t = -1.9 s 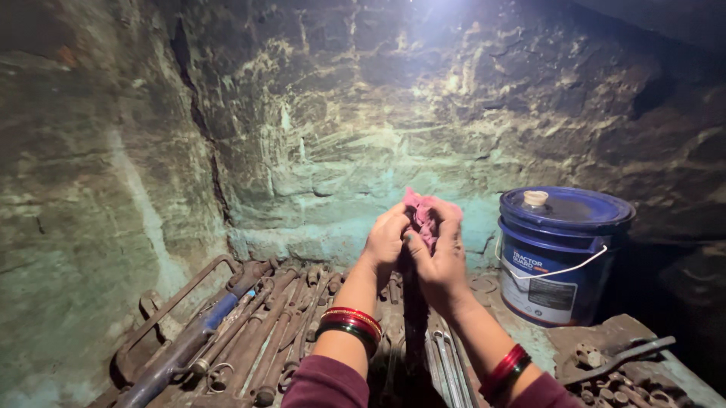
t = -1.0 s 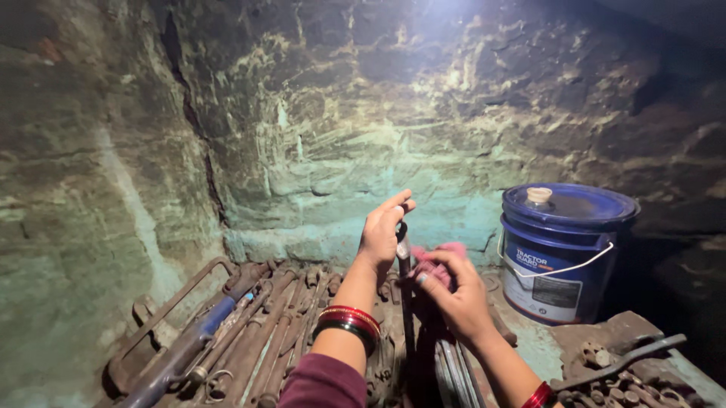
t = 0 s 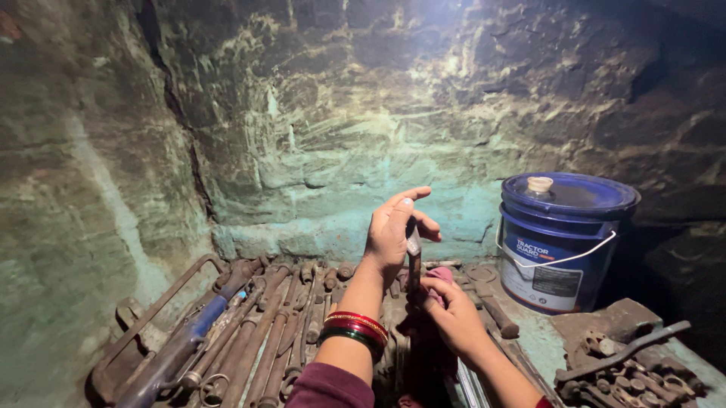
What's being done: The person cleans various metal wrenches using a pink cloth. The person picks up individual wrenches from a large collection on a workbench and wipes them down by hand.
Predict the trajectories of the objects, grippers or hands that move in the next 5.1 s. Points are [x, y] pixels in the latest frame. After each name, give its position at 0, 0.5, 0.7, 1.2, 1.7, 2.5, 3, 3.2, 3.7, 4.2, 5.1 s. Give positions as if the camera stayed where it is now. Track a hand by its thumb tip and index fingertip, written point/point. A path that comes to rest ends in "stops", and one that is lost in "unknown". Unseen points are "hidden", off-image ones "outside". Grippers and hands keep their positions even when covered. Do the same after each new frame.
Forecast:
pink cloth: [433, 289] [437, 285] [437, 278] [437, 280] [437, 298] [434, 247] [423, 253] [418, 278] [407, 278] [423, 279] [458, 218]
large dark ring wrench: [414, 283] [418, 281] [417, 276] [417, 276] [413, 285] [416, 271] [404, 270] [397, 275] [389, 272] [401, 270] [430, 259]
left hand: [409, 199]/[429, 190] [413, 198]/[432, 190] [413, 198]/[432, 190] [411, 196]/[430, 187] [403, 198]/[423, 187] [406, 204]/[428, 200] [392, 209]/[410, 196] [383, 211]/[400, 199] [380, 208]/[401, 201] [405, 197]/[408, 206] [412, 200]/[447, 199]
right hand: [424, 294]/[419, 280] [425, 288]/[428, 280] [427, 276]/[427, 271] [426, 277]/[429, 267] [423, 300]/[424, 287] [436, 256]/[434, 239] [413, 263]/[416, 246] [401, 292]/[404, 275] [394, 293]/[398, 274] [403, 298]/[412, 279] [443, 234]/[444, 216]

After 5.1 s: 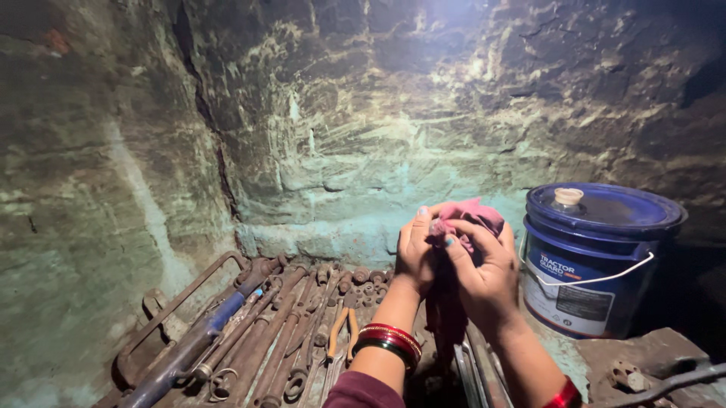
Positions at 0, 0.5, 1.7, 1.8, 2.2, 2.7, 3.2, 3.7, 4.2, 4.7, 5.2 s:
pink cloth: [464, 227] [465, 222] [462, 266] [466, 259] [457, 200] [465, 200] [454, 200] [455, 201] [468, 215] [468, 222] [467, 222]
large dark ring wrench: [436, 266] [438, 273] [440, 272] [439, 271] [437, 282] [441, 286] [436, 285] stops
left hand: [420, 206]/[457, 206] [428, 207]/[457, 205] [433, 207]/[460, 207] [432, 206]/[461, 206] [442, 206]/[461, 201] [444, 212]/[461, 196] [439, 214]/[451, 199] [438, 211]/[451, 198] [426, 217]/[431, 193] [428, 212]/[442, 193] [426, 212]/[444, 194]
right hand: [448, 242]/[450, 224] [451, 234]/[450, 210] [463, 221]/[454, 217] [469, 212]/[463, 205] [443, 220]/[442, 208] [456, 224]/[458, 217] [443, 222]/[445, 215] [440, 212]/[441, 208] [454, 226]/[456, 217] [456, 231]/[453, 220] [458, 237]/[447, 220]

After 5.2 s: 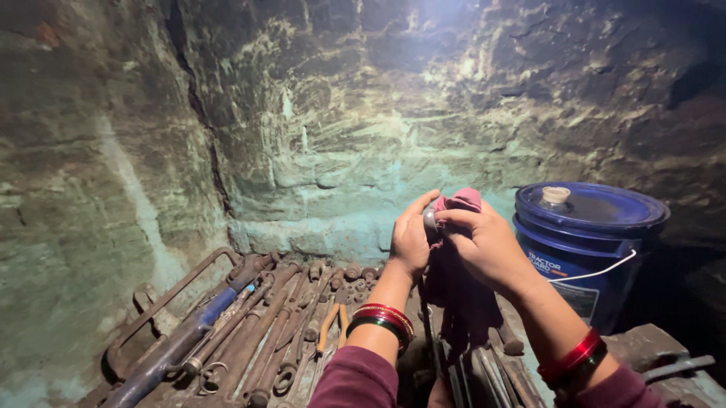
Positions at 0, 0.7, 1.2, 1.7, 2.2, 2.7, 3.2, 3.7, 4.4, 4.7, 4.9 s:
pink cloth: [458, 221] [447, 210] [453, 254] [451, 251] [428, 316] [428, 319] [428, 327] [435, 319] [434, 282] [432, 280] [424, 293]
large dark ring wrench: [425, 283] [422, 278] [424, 285] [424, 290] [416, 284] [428, 283] [421, 283] [432, 276] [428, 260] [423, 258] [415, 265]
left hand: [419, 211]/[436, 194] [409, 202]/[435, 205] [410, 201]/[437, 197] [410, 203]/[444, 207] [432, 215]/[437, 215] [434, 222]/[454, 205] [423, 223]/[446, 209] [432, 223]/[455, 212] [431, 222]/[453, 209] [426, 223]/[445, 210] [416, 220]/[434, 206]
right hand: [449, 235]/[439, 219] [440, 231]/[431, 221] [436, 222]/[427, 218] [454, 239]/[451, 227] [428, 290]/[427, 284] [434, 285]/[442, 299] [428, 285]/[422, 280] [433, 264]/[427, 271] [429, 259]/[423, 256] [425, 255]/[417, 249] [416, 269]/[411, 266]

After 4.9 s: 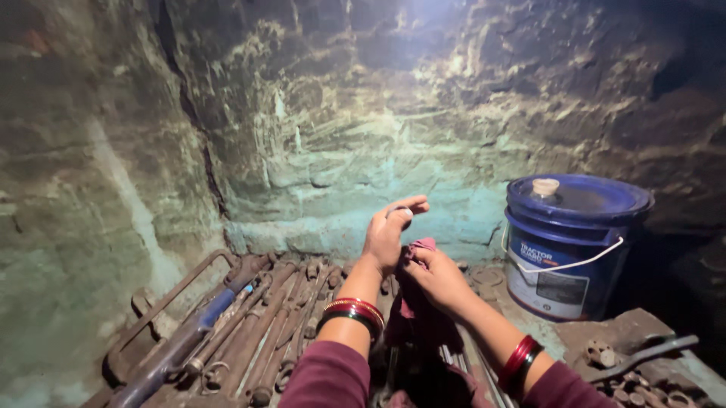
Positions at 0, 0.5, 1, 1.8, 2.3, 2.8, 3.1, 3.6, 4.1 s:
pink cloth: [415, 286] [409, 299] [423, 323] [444, 322] [445, 317] [414, 376] [421, 345] [423, 352] [419, 363]
large dark ring wrench: [405, 258] [397, 267] [423, 279] [435, 288] [439, 283] [400, 293] [396, 311] [414, 312] [425, 302]
left hand: [405, 214]/[422, 200] [398, 220]/[417, 207] [433, 229]/[452, 219] [472, 225]/[477, 211] [476, 230]/[474, 183] [404, 274]/[414, 279] [400, 272]/[408, 272] [337, 259]/[353, 263] [377, 271]/[356, 253]
right hand: [406, 262]/[402, 259] [405, 272]/[397, 264] [423, 290]/[417, 290] [439, 277]/[443, 277] [448, 270]/[448, 260] [416, 350]/[414, 339] [414, 347]/[414, 327] [424, 341]/[422, 323] [424, 326]/[421, 317]

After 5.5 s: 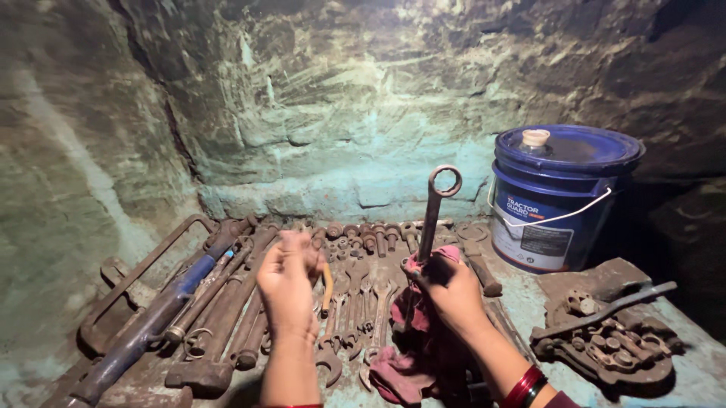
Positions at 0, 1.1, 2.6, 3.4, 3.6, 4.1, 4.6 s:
pink cloth: [417, 308] [410, 285] [417, 299] [418, 323] [422, 323] [487, 279] [467, 290]
large dark ring wrench: [427, 249] [402, 257] [406, 263] [382, 257] [367, 260] [336, 208] [365, 240]
left hand: [286, 234]/[307, 239] [304, 232]/[329, 203] [419, 189]/[428, 184] [395, 291]/[405, 292] [386, 288]/[397, 287] [352, 250]/[365, 249] [371, 276]/[374, 266]
right hand: [413, 275]/[416, 264] [406, 282]/[406, 267] [420, 295]/[417, 285] [418, 336]/[413, 313] [421, 322]/[417, 304] [495, 277]/[486, 254] [473, 308]/[483, 294]

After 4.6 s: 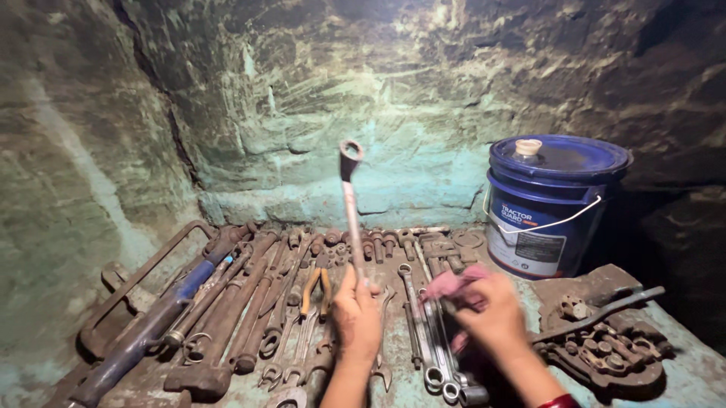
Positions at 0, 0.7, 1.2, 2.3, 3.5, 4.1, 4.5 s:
pink cloth: [457, 295] [491, 301] [481, 304] stops
large dark ring wrench: [357, 247] [399, 315] [401, 321] [401, 312] stops
left hand: [363, 282]/[367, 273] [407, 337]/[401, 323] [405, 330]/[397, 315] [446, 400]/[442, 372] [447, 352]/[437, 341] [456, 346]/[432, 331] [441, 341]/[430, 330]
right hand: [463, 313]/[473, 299] [492, 323]/[501, 305] [482, 329]/[490, 307] stops

